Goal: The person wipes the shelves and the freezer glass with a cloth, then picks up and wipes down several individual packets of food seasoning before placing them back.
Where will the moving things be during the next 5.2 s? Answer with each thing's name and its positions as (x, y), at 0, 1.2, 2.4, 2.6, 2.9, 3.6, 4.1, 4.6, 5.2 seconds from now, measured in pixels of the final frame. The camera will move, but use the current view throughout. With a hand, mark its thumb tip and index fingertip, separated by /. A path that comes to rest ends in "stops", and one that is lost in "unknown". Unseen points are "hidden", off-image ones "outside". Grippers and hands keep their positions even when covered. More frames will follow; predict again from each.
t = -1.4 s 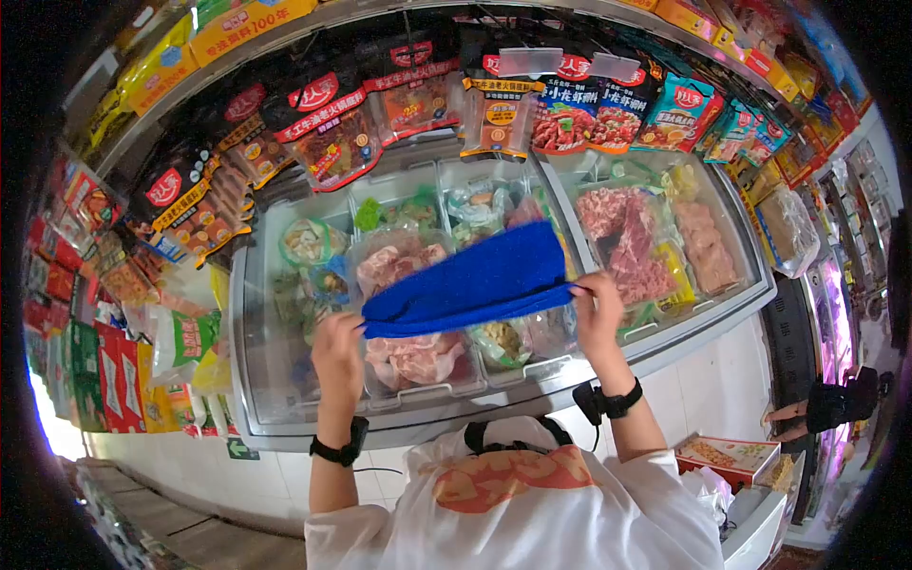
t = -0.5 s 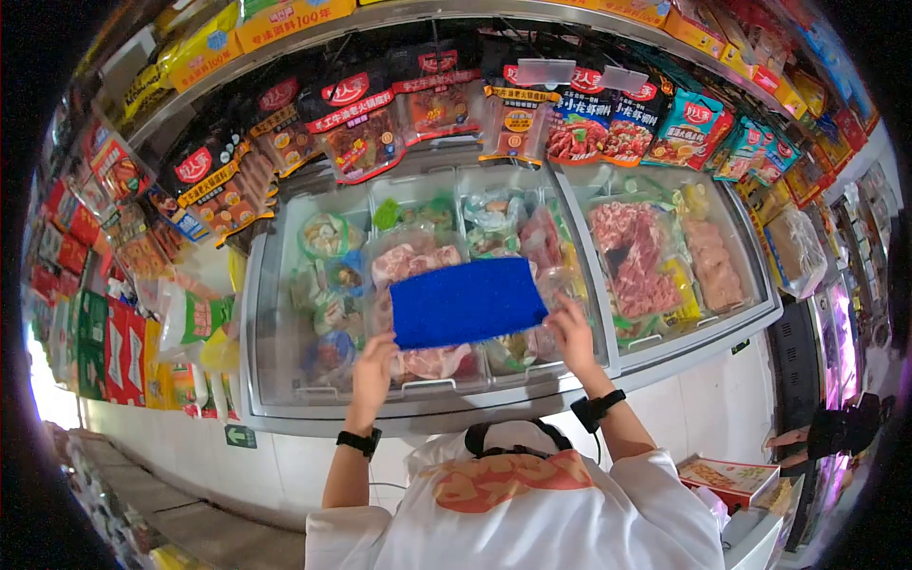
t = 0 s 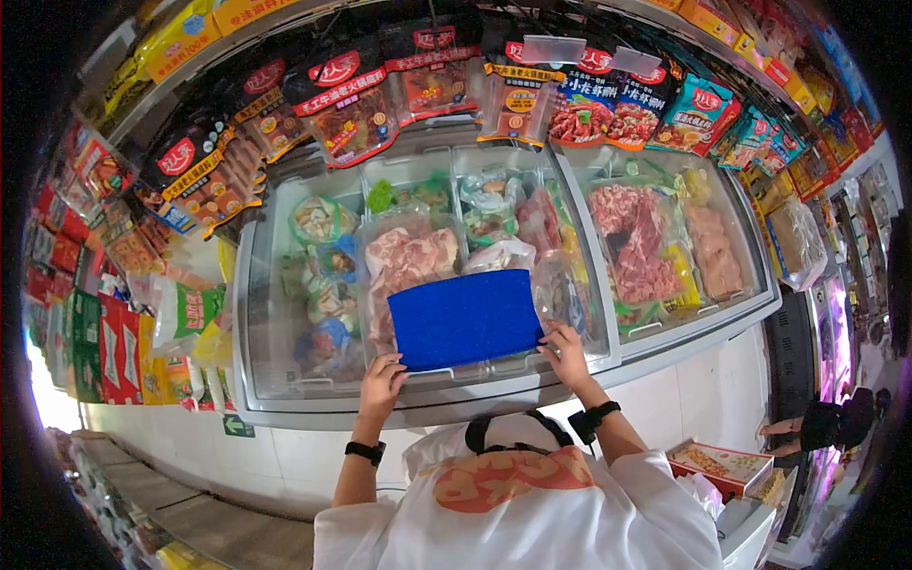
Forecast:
blue cleaning cloth: (465, 319) (465, 314) (465, 317) (472, 316) (493, 309) (509, 307) stops
left hand: (403, 374)/(402, 370) (455, 332)/(432, 293) (408, 328)/(396, 331) (408, 320)/(399, 324) (456, 311)/(446, 307) (536, 294)/(526, 291) (529, 291)/(523, 286) (466, 279)/(466, 274) (485, 282)/(489, 265)
right hand: (543, 347)/(548, 340) (478, 325)/(481, 284) (475, 334)/(479, 303) (454, 353)/(453, 335) (453, 355)/(469, 342) (537, 327)/(535, 328) (538, 329)/(540, 342) (539, 329)/(536, 328) (538, 333)/(543, 333)

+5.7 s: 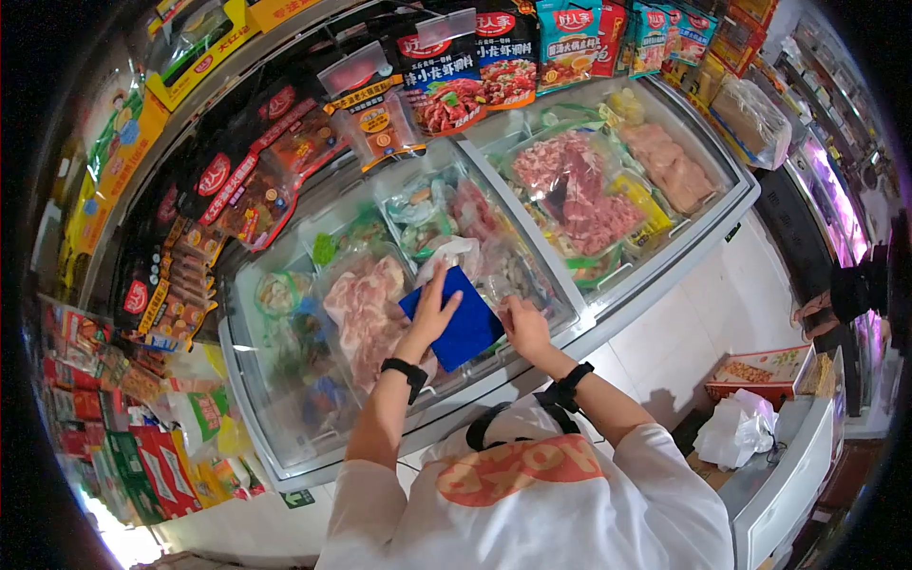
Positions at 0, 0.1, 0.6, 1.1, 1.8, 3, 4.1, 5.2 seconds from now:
blue cleaning cloth: (457, 318) (458, 317) (445, 318) (448, 319) (445, 340) (444, 388) (425, 361) (438, 341)
left hand: (464, 301)/(447, 268) (457, 312)/(435, 278) (444, 341)/(412, 313) (412, 311)/(406, 316) (416, 355)/(411, 343) (420, 418)/(416, 408) (395, 392)/(386, 382) (432, 418)/(434, 403)
right hand: (505, 320)/(511, 310) (501, 317)/(502, 300) (483, 337)/(479, 301) (480, 316)/(484, 293) (474, 321)/(469, 302) (485, 373)/(472, 368) (474, 339)/(463, 335) (496, 369)/(486, 364)

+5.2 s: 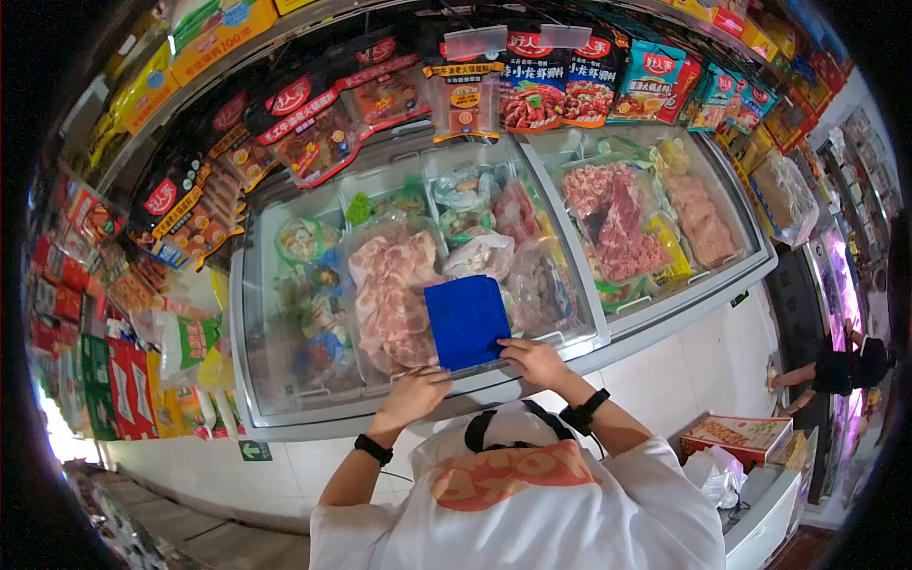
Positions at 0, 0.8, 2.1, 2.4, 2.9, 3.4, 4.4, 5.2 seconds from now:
blue cleaning cloth: (467, 321) (514, 291) (267, 325) (315, 228) (534, 222) (293, 274) (545, 352) (412, 383)
left hand: (442, 395)/(447, 380) (534, 316)/(520, 278) (279, 331)/(260, 314) (331, 239)/(312, 223) (537, 248)/(536, 216) (305, 288)/(291, 267) (548, 372)/(550, 340) (436, 407)/(418, 386)
right hand: (516, 361)/(507, 353) (602, 294)/(614, 272) (635, 330)/(659, 333) stops

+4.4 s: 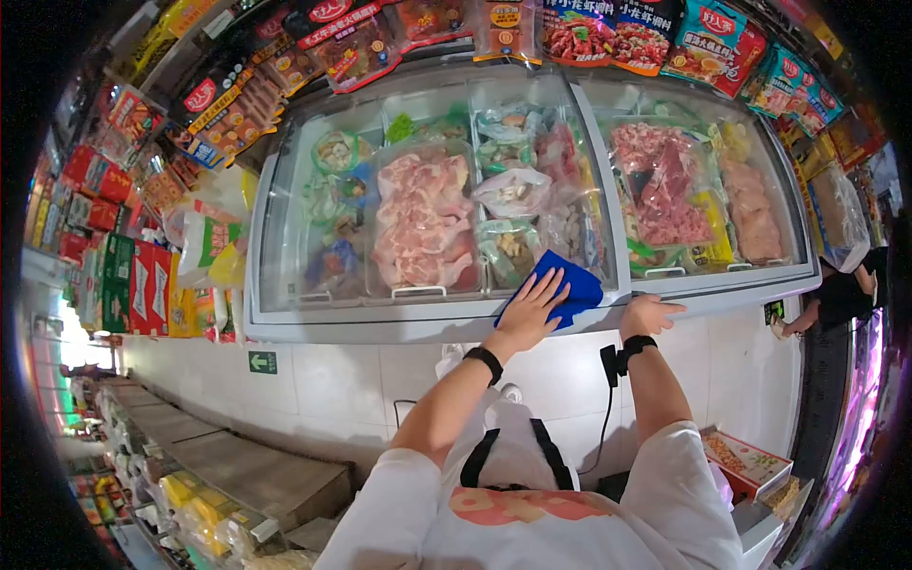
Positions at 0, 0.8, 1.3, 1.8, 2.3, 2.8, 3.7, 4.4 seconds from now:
blue cleaning cloth: (556, 291) (408, 296) (434, 314) (264, 293) (250, 281) (247, 281) (407, 268) (668, 298)
left hand: (555, 314)/(564, 279) (428, 328)/(414, 299) (416, 351)/(431, 309) (274, 305)/(256, 295) (256, 289)/(238, 286) (253, 287)/(237, 287) (423, 299)/(405, 267) (655, 327)/(678, 292)
right hand: (659, 299)/(687, 310) (662, 293)/(687, 310) (669, 293)/(686, 310) (668, 285)/(685, 309) (665, 282)/(685, 305) (665, 282)/(687, 308) (663, 295)/(689, 309) (698, 421)/(696, 419)

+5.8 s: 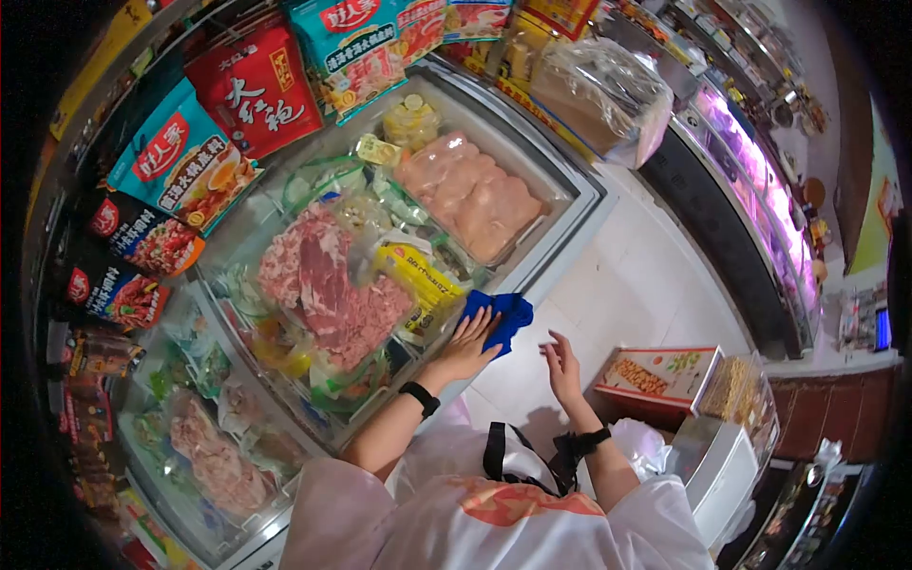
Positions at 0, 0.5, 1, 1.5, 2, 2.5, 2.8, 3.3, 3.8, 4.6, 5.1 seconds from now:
blue cleaning cloth: (496, 319) (439, 341) (500, 219) (557, 168) (579, 151) (583, 156) (587, 156) (576, 158) (563, 165) (427, 236) (450, 237)
teal bone broth hotpot seasoning packet: (355, 50) (355, 50) (355, 50) (355, 50) (355, 50) (366, 50) (394, 45) (434, 91) (457, 204) (432, 202) (420, 211)
left hand: (497, 350)/(494, 314) (413, 346)/(427, 345) (497, 235)/(469, 227) (513, 173)/(506, 175) (386, 98)/(338, 112) (378, 84)/(356, 85) (394, 81)/(372, 79) (422, 131)/(399, 133) (435, 236)/(423, 235) (465, 264)/(391, 243) (454, 265)/(385, 245)
right hand: (548, 347)/(551, 333) (445, 296)/(427, 306) (523, 202)/(497, 223) (582, 151)/(557, 157) (593, 142)/(573, 147) (596, 148)/(578, 149) (600, 155)/(582, 151) (592, 149)/(573, 152) (569, 158)/(554, 168) (461, 254)/(425, 251) (484, 259)/(451, 252)

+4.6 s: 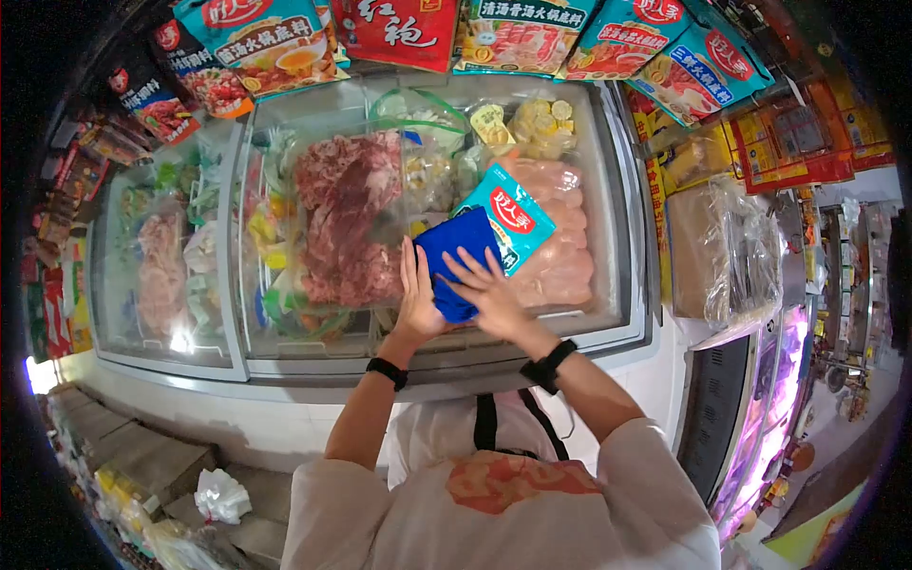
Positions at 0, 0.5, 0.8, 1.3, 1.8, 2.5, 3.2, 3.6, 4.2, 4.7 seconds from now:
blue cleaning cloth: (459, 261) (478, 280) (458, 288) (497, 203) (493, 187) (572, 254) (540, 280) (564, 283) (513, 275) (456, 285)
teal bone broth hotpot seasoning packet: (487, 239) (467, 239) (478, 240) (473, 251) (490, 248) (495, 251) (500, 253) (501, 257) (481, 249) (489, 248)
left hand: (472, 314)/(417, 245) (459, 308)/(411, 242) (450, 300)/(413, 243) (465, 317)/(411, 244) (472, 313)/(418, 243) unknown
right hand: (477, 302)/(445, 274) (490, 326)/(467, 296) (467, 328)/(442, 307) (504, 235)/(490, 204) (503, 221)/(482, 190) (580, 291)/(563, 261) (529, 277)/(523, 270) (565, 273)/(554, 266) (507, 315)/(499, 272) (470, 326)/(447, 298)

